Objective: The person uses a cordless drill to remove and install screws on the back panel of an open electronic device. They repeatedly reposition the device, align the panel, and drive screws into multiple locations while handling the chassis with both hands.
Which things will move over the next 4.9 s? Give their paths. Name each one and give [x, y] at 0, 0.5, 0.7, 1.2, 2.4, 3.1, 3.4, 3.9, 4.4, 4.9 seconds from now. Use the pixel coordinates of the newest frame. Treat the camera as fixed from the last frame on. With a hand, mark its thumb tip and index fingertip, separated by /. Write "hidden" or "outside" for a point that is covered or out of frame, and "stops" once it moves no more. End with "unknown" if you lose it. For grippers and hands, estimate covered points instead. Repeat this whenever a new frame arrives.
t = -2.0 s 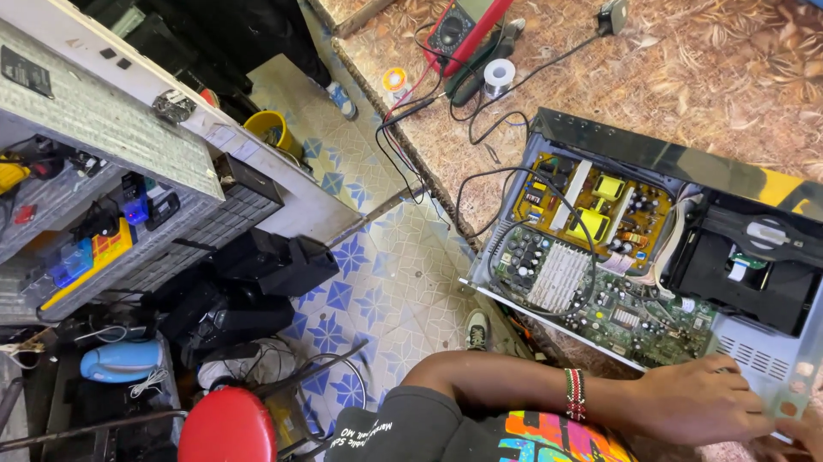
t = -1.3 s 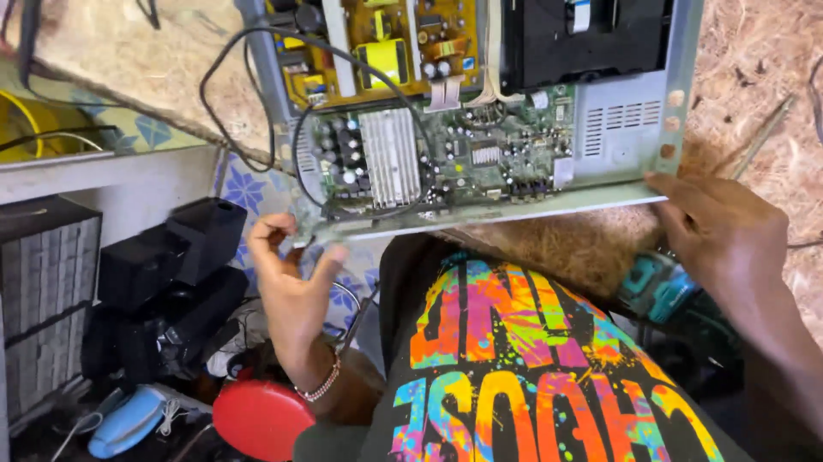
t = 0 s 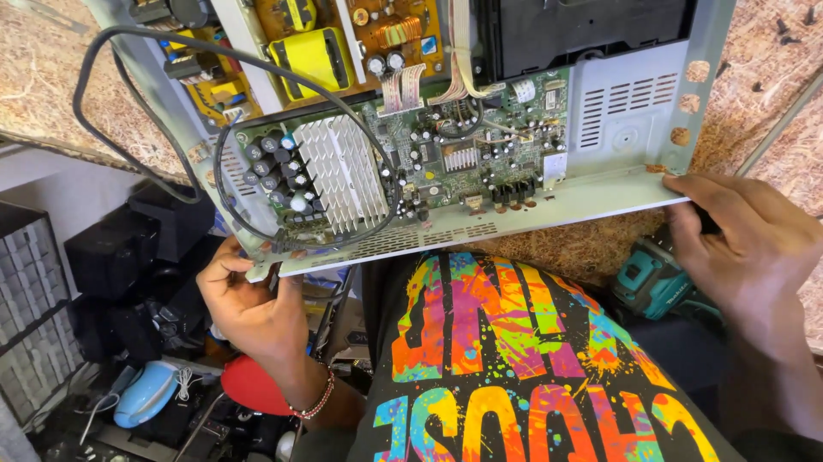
left hand: [294, 254]/[250, 268] [287, 244]/[234, 243] [291, 237]/[237, 230] [288, 239]/[240, 239] [284, 241]/[243, 241] [290, 242]/[249, 240] [291, 243]/[249, 241] [293, 240]/[251, 240] [290, 246]/[247, 243] [284, 254]/[245, 242]
right hand: [690, 187]/[675, 179] [687, 163]/[675, 166] [680, 162]/[672, 160] [563, 190]/[565, 194] [558, 193]/[572, 176] [568, 190]/[569, 182] [556, 189]/[582, 187] [562, 181]/[596, 184] [598, 213]/[610, 168] [661, 187]/[667, 186]

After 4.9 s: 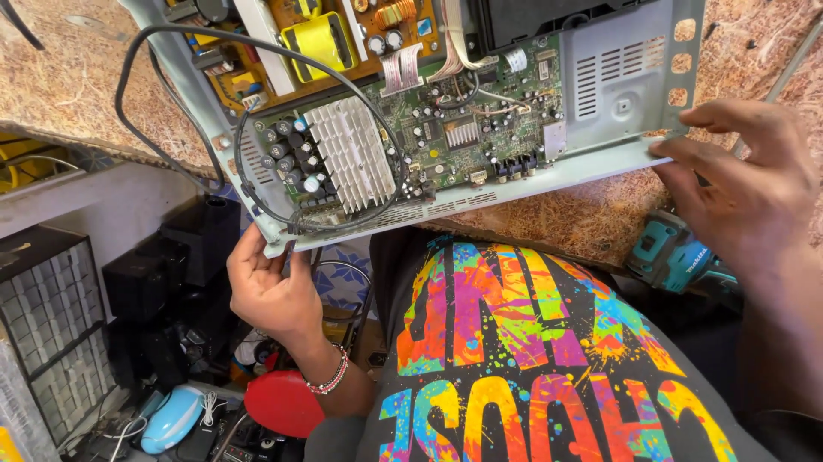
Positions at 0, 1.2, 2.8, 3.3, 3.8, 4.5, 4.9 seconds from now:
open Sony DVD player chassis: [418, 96] [423, 86] [398, 96] [399, 97] [435, 91] [415, 69] [412, 57]
left hand: [297, 235]/[260, 221] [278, 229]/[256, 226] [260, 240]/[248, 226] [255, 242]/[242, 221] [250, 234]/[230, 201] [517, 133]/[521, 139] [520, 132]/[526, 138]
right hand: [658, 146]/[663, 143] [664, 129]/[678, 122] unknown

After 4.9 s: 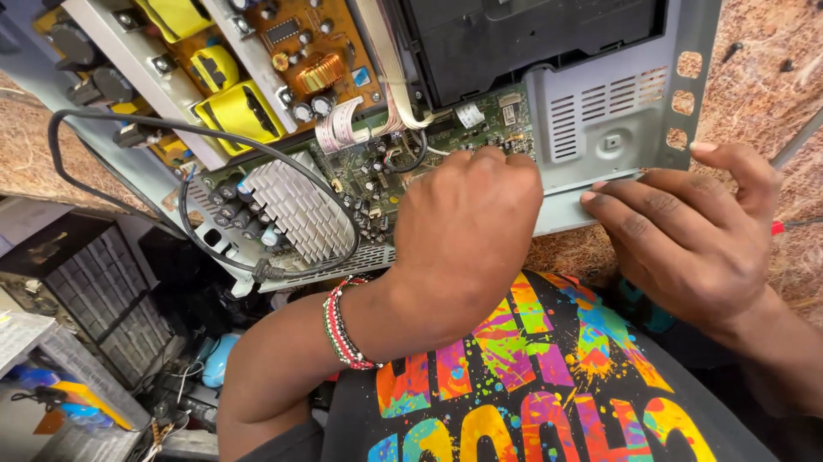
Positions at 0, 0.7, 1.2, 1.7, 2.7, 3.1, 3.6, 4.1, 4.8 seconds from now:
open Sony DVD player chassis: [366, 122] [358, 122] [352, 126] [354, 125] [352, 125] [350, 125] [351, 125] [355, 122] [345, 109]
left hand: [495, 196]/[503, 201] [498, 195]/[508, 200] [495, 186]/[508, 191] [490, 183]/[511, 187] [499, 173]/[513, 176] [504, 175]/[510, 177] [503, 171]/[521, 175] [504, 160]/[520, 161] [597, 173]/[705, 105]
right hand: [599, 198]/[592, 206] [593, 189]/[594, 204] [592, 186]/[592, 202] [588, 185]/[589, 201] [583, 184]/[585, 202] [583, 185]/[586, 200] [586, 187]/[585, 199] [593, 187]/[588, 196] [678, 155]/[690, 147]

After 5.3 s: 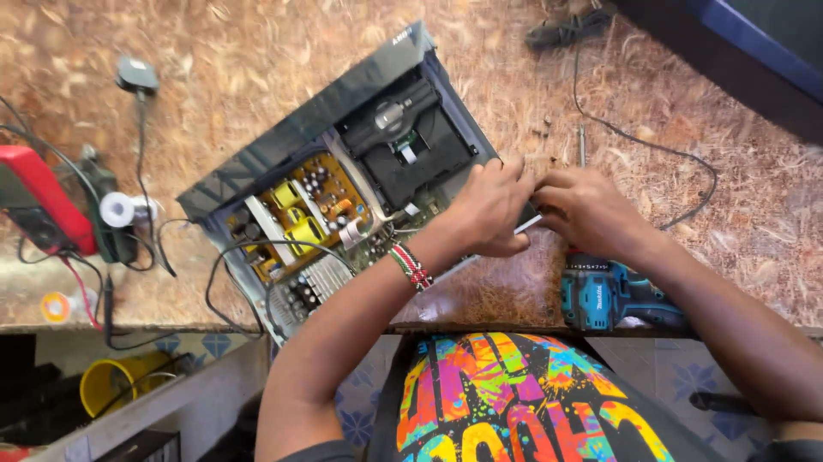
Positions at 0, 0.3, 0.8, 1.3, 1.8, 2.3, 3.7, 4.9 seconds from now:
left hand: [525, 240]/[526, 185] [528, 236]/[521, 189] [506, 237]/[510, 157] [505, 206]/[506, 153] [529, 218]/[514, 195] [531, 216]/[523, 217] [521, 213]/[523, 212] [513, 208]/[515, 206]
right hand: [537, 222]/[542, 208] [535, 218]/[542, 206] [535, 217]/[526, 189] [537, 203]/[522, 185] [536, 208]/[520, 188] [538, 216]/[518, 191] [541, 212]/[521, 186] [536, 204]/[521, 186]

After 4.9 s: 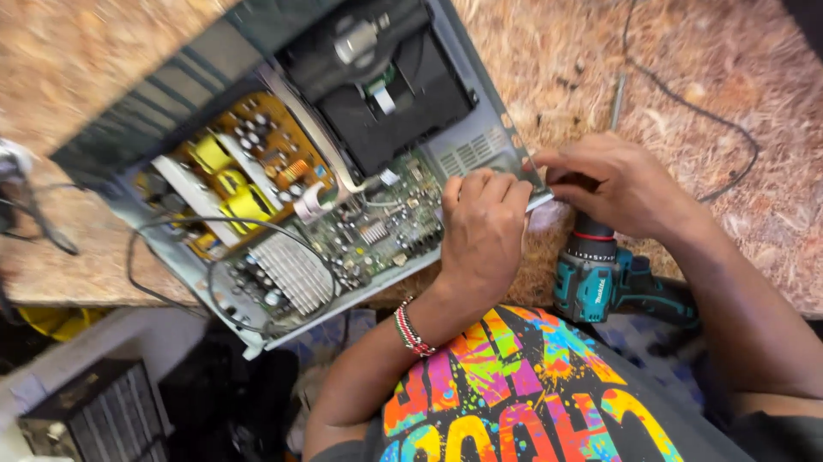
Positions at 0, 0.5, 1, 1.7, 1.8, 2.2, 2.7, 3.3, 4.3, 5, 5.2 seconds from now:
open Sony DVD player chassis: [321, 173] [328, 182] [329, 180] [330, 181] [331, 181] [330, 177] [330, 177] [336, 196] [329, 193] [295, 215] [283, 234]
left hand: [518, 201]/[521, 199] [500, 179]/[502, 191] [498, 171]/[503, 175] [503, 175]/[505, 177] [502, 174]/[505, 178] [502, 180]/[507, 178] [501, 171]/[504, 174] [422, 242]/[425, 237] [178, 336]/[186, 333] [188, 405]/[191, 350] [172, 392]/[159, 364]
right hand: [544, 191]/[529, 166] [532, 181]/[531, 169] [526, 173]/[524, 169] [526, 179]/[532, 174] [528, 183]/[531, 173] [529, 183]/[529, 170] [524, 175]/[529, 171] [534, 191]/[528, 173] [546, 194]/[534, 170] [550, 237]/[537, 190] [567, 261]/[548, 205]

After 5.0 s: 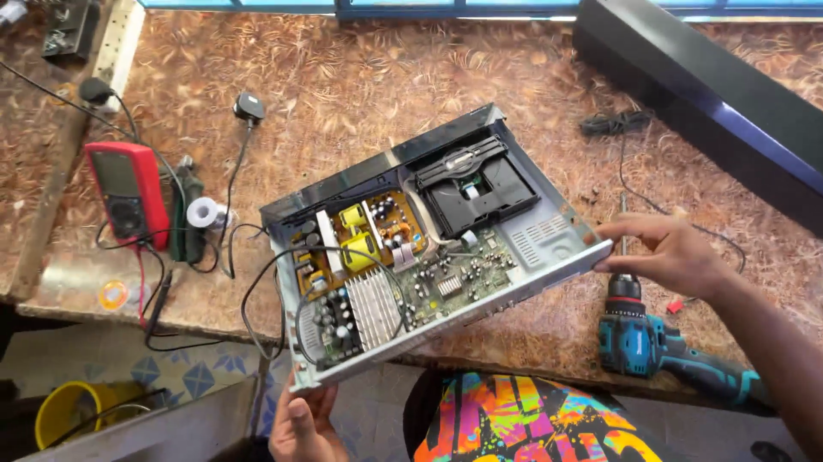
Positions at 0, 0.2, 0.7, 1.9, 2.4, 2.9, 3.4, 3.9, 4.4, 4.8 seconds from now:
open Sony DVD player chassis: [422, 244] [421, 244] [432, 224] [400, 157] [403, 163] [418, 190] [415, 218] [415, 217] [412, 216] [413, 183]
left hand: [298, 397]/[294, 371] [287, 384]/[278, 365] [244, 343]/[227, 318] [195, 205]/[157, 220] [203, 215]/[175, 193] [240, 303]/[187, 255] [250, 324]/[195, 276] [251, 323]/[191, 274] [248, 318]/[185, 275] [216, 280]/[185, 242]
right hand: [601, 269]/[586, 239] [616, 268]/[596, 235] [634, 178]/[652, 140] [559, 54]/outside [598, 42]/[601, 13] [589, 114]/[587, 68] [526, 178]/[543, 166] [524, 175]/[516, 170] [523, 172]/[517, 165] [559, 89]/[578, 58]

